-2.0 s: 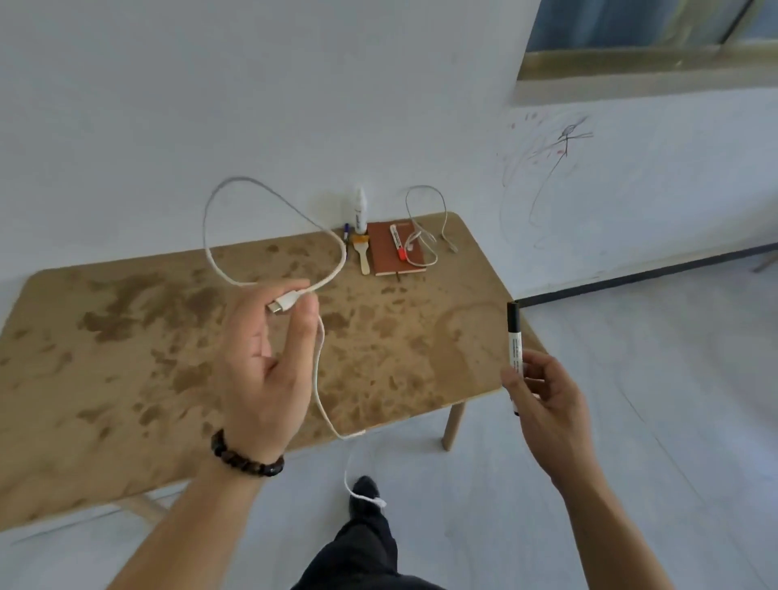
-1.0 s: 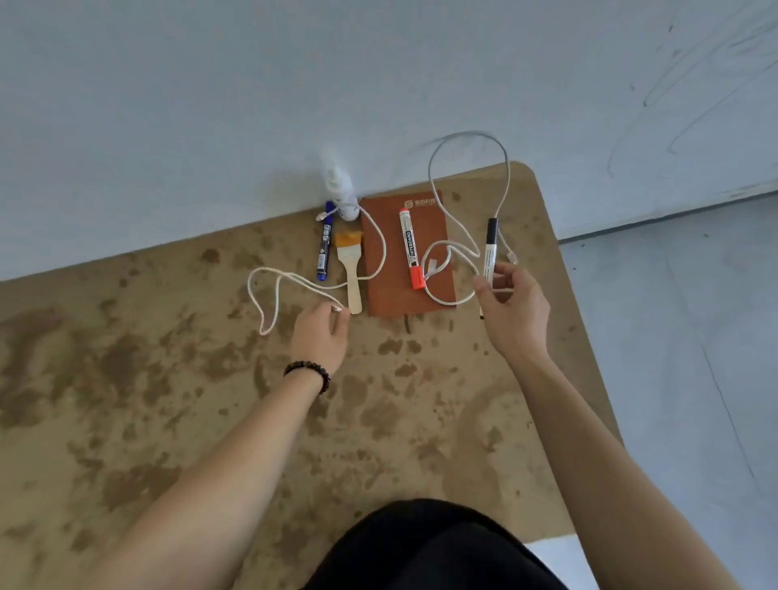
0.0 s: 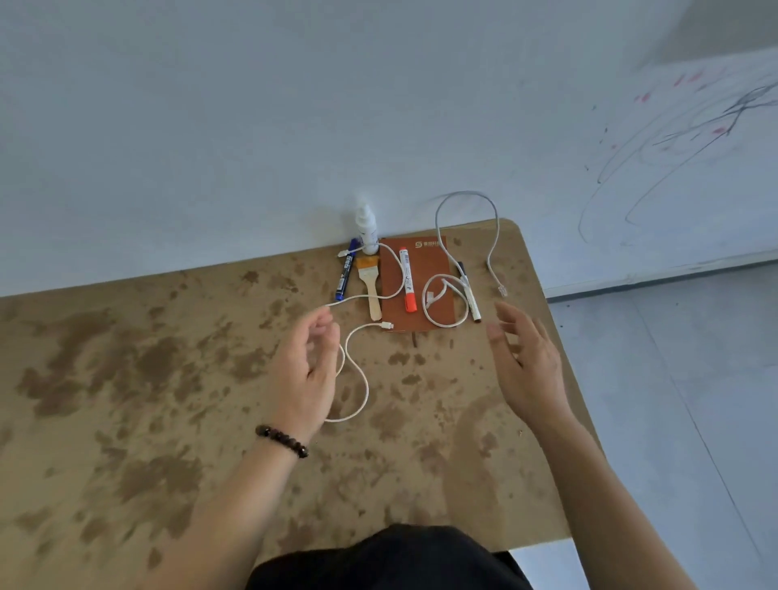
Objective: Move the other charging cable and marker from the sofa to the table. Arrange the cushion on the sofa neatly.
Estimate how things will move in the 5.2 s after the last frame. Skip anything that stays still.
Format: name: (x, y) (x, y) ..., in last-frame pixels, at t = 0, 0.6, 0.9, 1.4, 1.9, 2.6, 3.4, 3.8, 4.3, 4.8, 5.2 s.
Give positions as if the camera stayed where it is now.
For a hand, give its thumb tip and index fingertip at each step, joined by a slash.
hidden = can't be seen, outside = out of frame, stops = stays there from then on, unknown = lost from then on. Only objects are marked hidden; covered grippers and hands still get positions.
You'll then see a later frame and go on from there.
left hand: (335, 326)/(334, 310) outside outside unknown
right hand: (494, 323)/(496, 303) (538, 562)/(553, 510) outside outside unknown

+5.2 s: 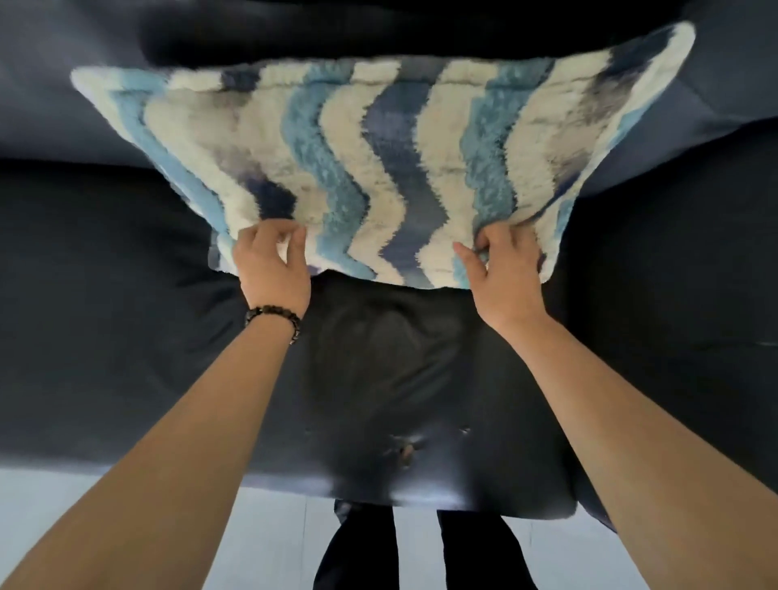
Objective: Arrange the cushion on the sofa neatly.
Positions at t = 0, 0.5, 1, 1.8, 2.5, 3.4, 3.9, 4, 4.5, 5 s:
wavy-striped cushion: (389, 170) (384, 166) (326, 171) (311, 178) stops
left hand: (295, 226)/(294, 224) (260, 187)/(256, 213) (191, 177)/(193, 190) (203, 217)/(186, 191) unknown
right hand: (456, 245)/(478, 250) (445, 232)/(458, 233) (379, 239)/(400, 223) (383, 249)/(405, 195) unknown

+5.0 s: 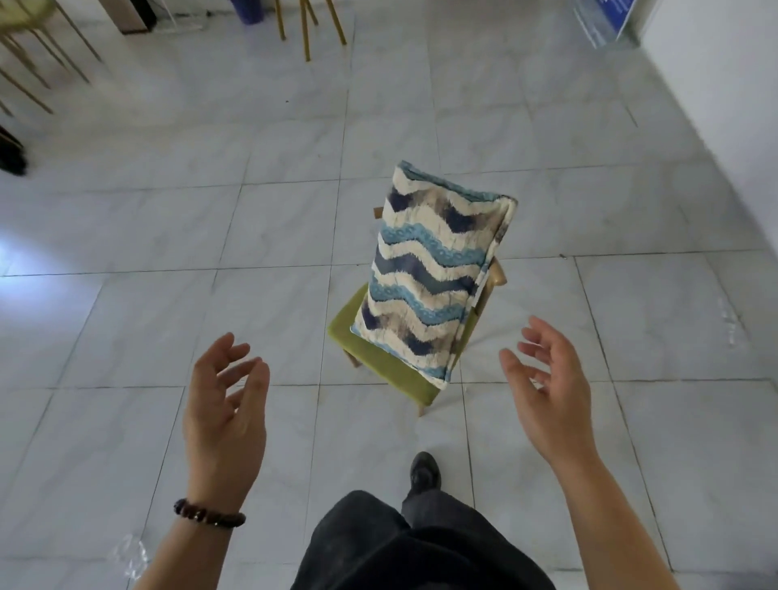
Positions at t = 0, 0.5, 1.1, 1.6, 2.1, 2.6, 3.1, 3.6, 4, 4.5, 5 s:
wavy-striped cushion: (430, 271) (430, 271) (427, 259) (448, 239) (547, 328) outside outside hidden hidden hidden outside
left hand: (257, 364)/(236, 335) (332, 198)/(330, 185) (412, 198)/(396, 202) (432, 171)/(415, 173) (564, 212)/(540, 210) outside unknown
right hand: (505, 352)/(527, 318) (453, 224)/(474, 211) (451, 216)/(484, 230) (483, 209)/(508, 220) (567, 329)/(661, 404) outside unknown

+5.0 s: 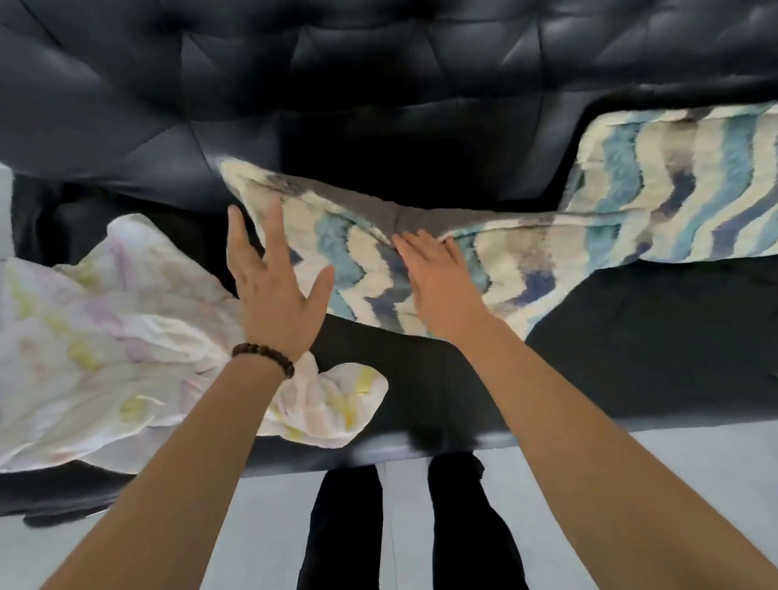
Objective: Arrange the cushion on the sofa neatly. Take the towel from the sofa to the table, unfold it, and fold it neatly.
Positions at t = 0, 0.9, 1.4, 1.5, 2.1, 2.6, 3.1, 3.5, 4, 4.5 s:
wavy-striped cushion: (432, 268) (433, 215) (435, 180) (430, 181) (420, 174) (495, 141) stops
white towel with pastel marks: (134, 353) (134, 353) (134, 353) (134, 353) (134, 353) (134, 353) (156, 352) (136, 363) (231, 421) hidden
left hand: (333, 260)/(274, 201) (345, 189)/(340, 161) (374, 171)/(337, 111) (369, 162)/(332, 107) (347, 216)/(301, 188) (269, 302)/(245, 272) (142, 434)/(121, 422) (228, 418)/(197, 395) unknown
right hand: (420, 279)/(401, 230) (552, 244)/(558, 238) (518, 210)/(561, 200) (485, 231)/(519, 233) (454, 216)/(505, 181) (360, 294)/(378, 248) (225, 428)/(219, 398) (296, 354)/(291, 358) unknown

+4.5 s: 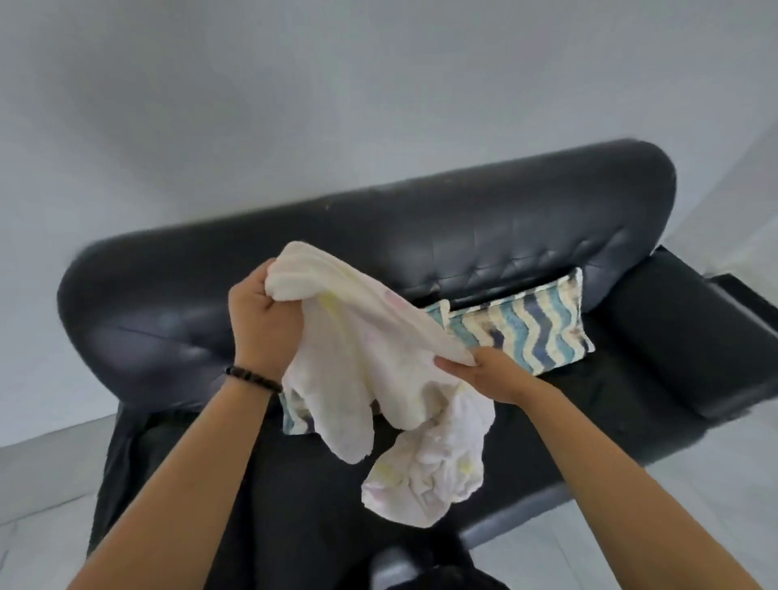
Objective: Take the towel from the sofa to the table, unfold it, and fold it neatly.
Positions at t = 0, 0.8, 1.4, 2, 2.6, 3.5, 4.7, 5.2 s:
white towel with pastel marks: (383, 371) outside outside outside outside outside outside outside
left hand: (298, 277)/(311, 286) outside outside outside outside outside outside outside
right hand: (436, 359)/(455, 380) outside outside unknown

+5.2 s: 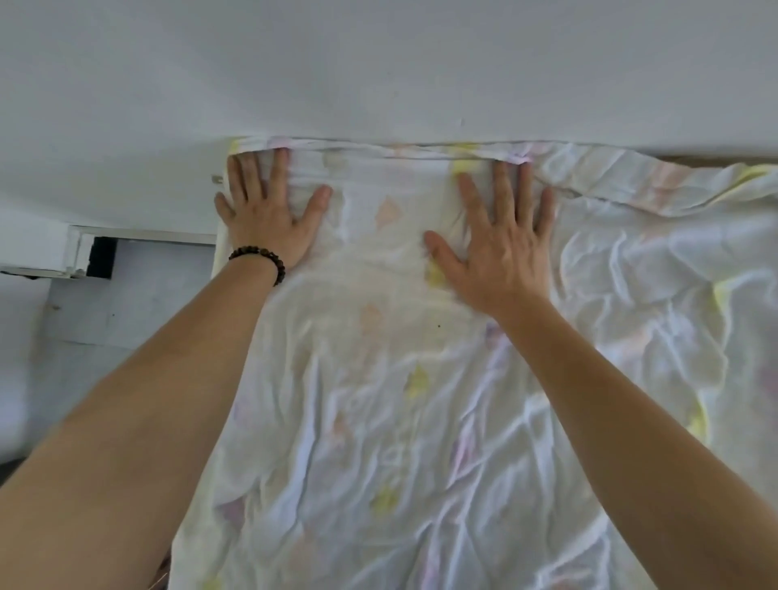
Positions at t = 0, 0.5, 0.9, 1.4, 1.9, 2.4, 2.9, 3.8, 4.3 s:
white towel with pastel marks: (462, 365) (487, 424) (481, 441) (452, 408) (419, 378) (399, 377) (438, 395) (500, 477) outside
left hand: (322, 191)/(278, 151) (303, 433)/(274, 377) (279, 477)/(257, 415) (208, 231)/(213, 206) (223, 234)/(233, 216) (206, 165)/(187, 138) (286, 284)/(258, 238) outside outside
right hand: (435, 232)/(473, 177) (409, 461)/(453, 403) (392, 506)/(447, 447) (310, 236)/(314, 203) (323, 180)/(331, 158) (322, 165)/(328, 136) (346, 304)/(369, 246) outside outside

